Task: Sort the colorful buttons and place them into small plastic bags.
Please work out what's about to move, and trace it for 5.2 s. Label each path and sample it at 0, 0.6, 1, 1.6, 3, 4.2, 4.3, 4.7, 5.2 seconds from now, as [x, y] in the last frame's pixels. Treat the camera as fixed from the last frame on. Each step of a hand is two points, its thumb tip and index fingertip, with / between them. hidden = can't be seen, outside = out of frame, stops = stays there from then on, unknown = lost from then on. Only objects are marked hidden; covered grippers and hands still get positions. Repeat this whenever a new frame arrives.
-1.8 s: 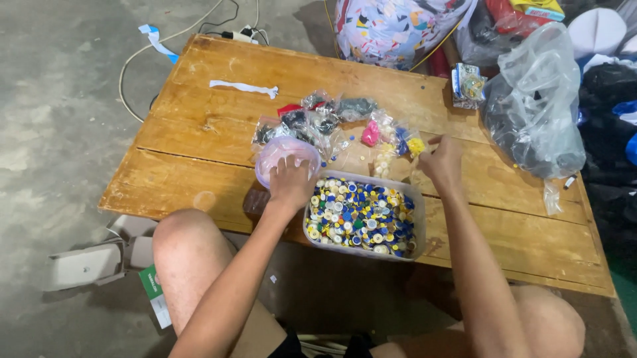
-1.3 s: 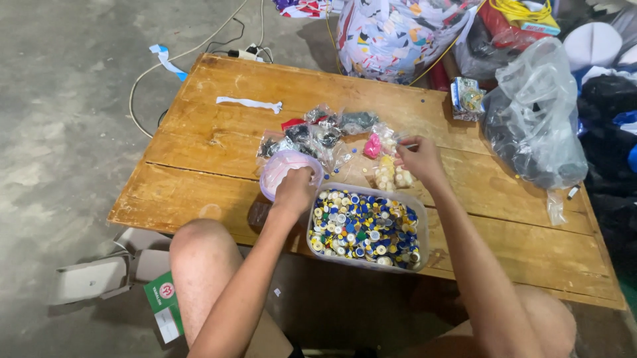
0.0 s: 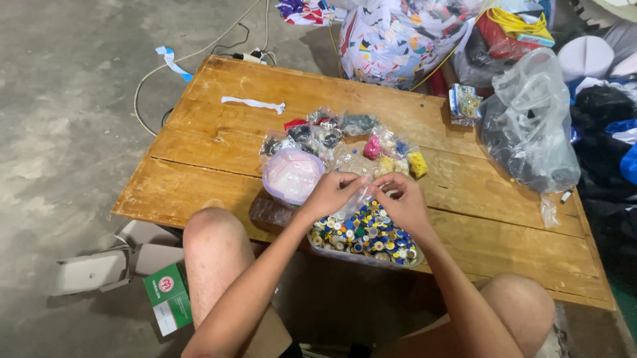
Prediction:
small clear zip bag: [356, 198] [362, 192] [360, 189] [354, 183] [357, 194] [357, 182] [360, 185] [357, 184] [357, 177]
left hand: [363, 182]/[367, 188] [370, 178]/[374, 182] [368, 179]/[372, 181] [359, 171]/[362, 174] [365, 205]/[365, 185] [355, 168]/[363, 176] [359, 173]/[366, 180] [358, 176]/[362, 184] [357, 163]/[366, 171]
right hand: [369, 190]/[371, 183] [375, 189]/[374, 183] [371, 193]/[365, 180] [373, 190]/[369, 168] [377, 190]/[378, 180] [355, 212]/[358, 199] [357, 213]/[357, 201] [360, 210]/[360, 206] [371, 193]/[372, 189]

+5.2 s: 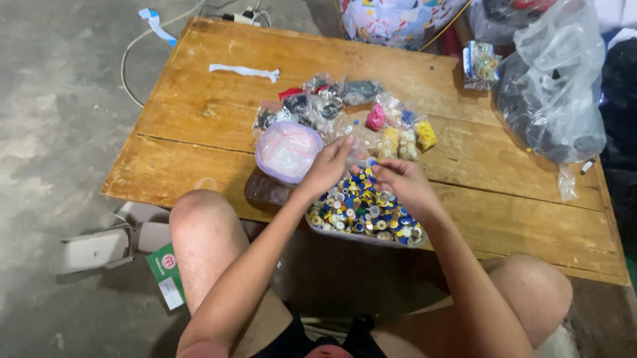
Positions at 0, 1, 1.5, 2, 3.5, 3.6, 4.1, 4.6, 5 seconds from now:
small clear zip bag: [357, 152] [348, 154] [354, 168] [365, 170] [361, 165] [360, 163] [356, 157] [362, 164] [362, 170]
left hand: [356, 137]/[368, 145] [365, 163]/[367, 153] [373, 161]/[371, 171] [371, 152]/[378, 161] [378, 164]/[379, 159] [378, 158]/[383, 153] [365, 146]/[367, 146] [374, 151]/[376, 154] [373, 150]/[379, 152]
right hand: [373, 169]/[374, 164] [375, 162]/[370, 156] [389, 158]/[384, 151] [382, 159]/[380, 147] [383, 157]/[383, 146] [387, 157]/[381, 146] [393, 158]/[386, 144] [392, 152]/[380, 139] [393, 153]/[377, 138]

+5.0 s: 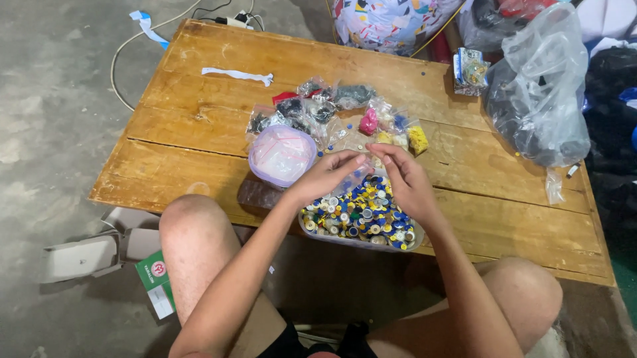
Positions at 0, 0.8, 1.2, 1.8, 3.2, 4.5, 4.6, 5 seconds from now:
small clear zip bag: [356, 174] [340, 152] [345, 151] [340, 156] [348, 161] [364, 159] [366, 156] [366, 152]
blue button: hidden hidden hidden [357, 184] [370, 174] [396, 140] [393, 139] [388, 153]
left hand: [367, 155]/[373, 156] [335, 128]/[353, 141] [341, 130]/[356, 145] [351, 149]/[349, 156] [373, 168]/[366, 163] [359, 136]/[377, 147] [367, 141]/[381, 143] [362, 139]/[378, 144]
right hand: [387, 157]/[371, 142] [359, 198]/[357, 187] [353, 197]/[354, 184] [357, 192]/[355, 182] [372, 175]/[373, 165] [400, 144]/[398, 131] [397, 143]/[394, 130] [388, 159]/[385, 147]

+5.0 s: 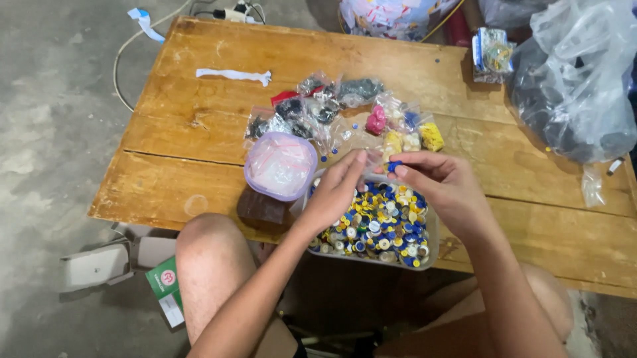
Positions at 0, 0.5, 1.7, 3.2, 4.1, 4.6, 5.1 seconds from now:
small clear zip bag: [368, 167] [361, 165] [395, 189] hidden [362, 233] [358, 229] [354, 221]
blue button: [394, 166] [396, 163] [420, 156] hidden hidden hidden hidden
left hand: [363, 153]/[383, 156] [387, 167]/[384, 157] [409, 172]/[411, 189] [366, 174]/[380, 181] [376, 231]/[370, 222] [357, 222]/[361, 212] [358, 211]/[360, 202]
right hand: [395, 174]/[392, 159] [396, 169]/[394, 154] [421, 162]/[424, 146] [410, 218]/[403, 218] [394, 212]/[386, 202] [396, 213]/[384, 203] [392, 215]/[387, 207]

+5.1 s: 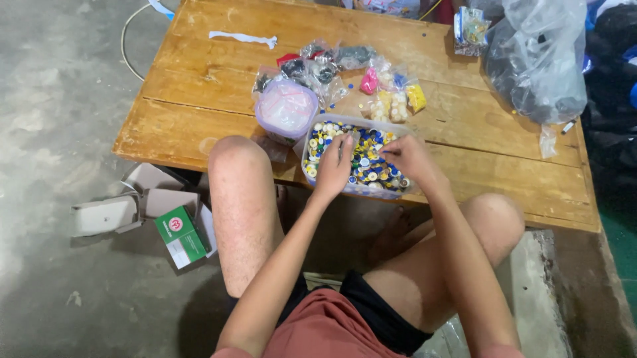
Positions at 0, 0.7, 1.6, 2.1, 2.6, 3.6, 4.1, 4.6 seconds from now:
small clear zip bag: [347, 148] [358, 109] [356, 121] [355, 123] [351, 119] [356, 121] [351, 116] [353, 115]
left hand: [351, 135]/[353, 136] [361, 98]/[365, 104] [369, 122]/[365, 114] [368, 119]/[369, 119] [362, 113]/[362, 112] [361, 110]/[366, 114] [347, 100]/[355, 110] [349, 103]/[357, 113]
right hand: [379, 160]/[375, 154] [374, 159]/[373, 158] [372, 165]/[369, 162] [375, 162]/[370, 157] [380, 144]/[378, 141] [398, 123]/[395, 119] [400, 181]/[400, 168] [394, 177]/[395, 169]

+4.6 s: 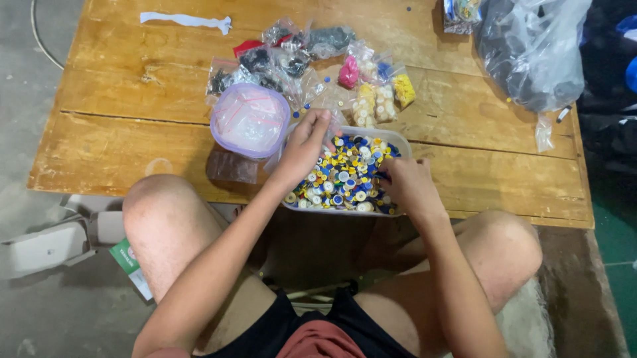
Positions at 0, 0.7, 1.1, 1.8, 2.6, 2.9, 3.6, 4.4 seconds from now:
small clear zip bag: [331, 125] [340, 135] [328, 124] [348, 147] [329, 130] [333, 131] [334, 131] [339, 136]
blue button: hidden [360, 152] [352, 138] [365, 129] hidden hidden hidden hidden
left hand: [325, 112]/[336, 121] [358, 153]/[357, 136] [352, 138]/[344, 129] [356, 131]/[366, 128] [320, 108]/[341, 114] [328, 109]/[349, 116] [329, 110]/[350, 119] [356, 155]/[358, 134]
right hand: [381, 184]/[381, 174] [354, 164]/[355, 147] [357, 153]/[359, 139] [361, 135]/[366, 122] [370, 177]/[371, 166] [370, 179]/[368, 170] [376, 166]/[371, 158] [364, 149]/[366, 139]

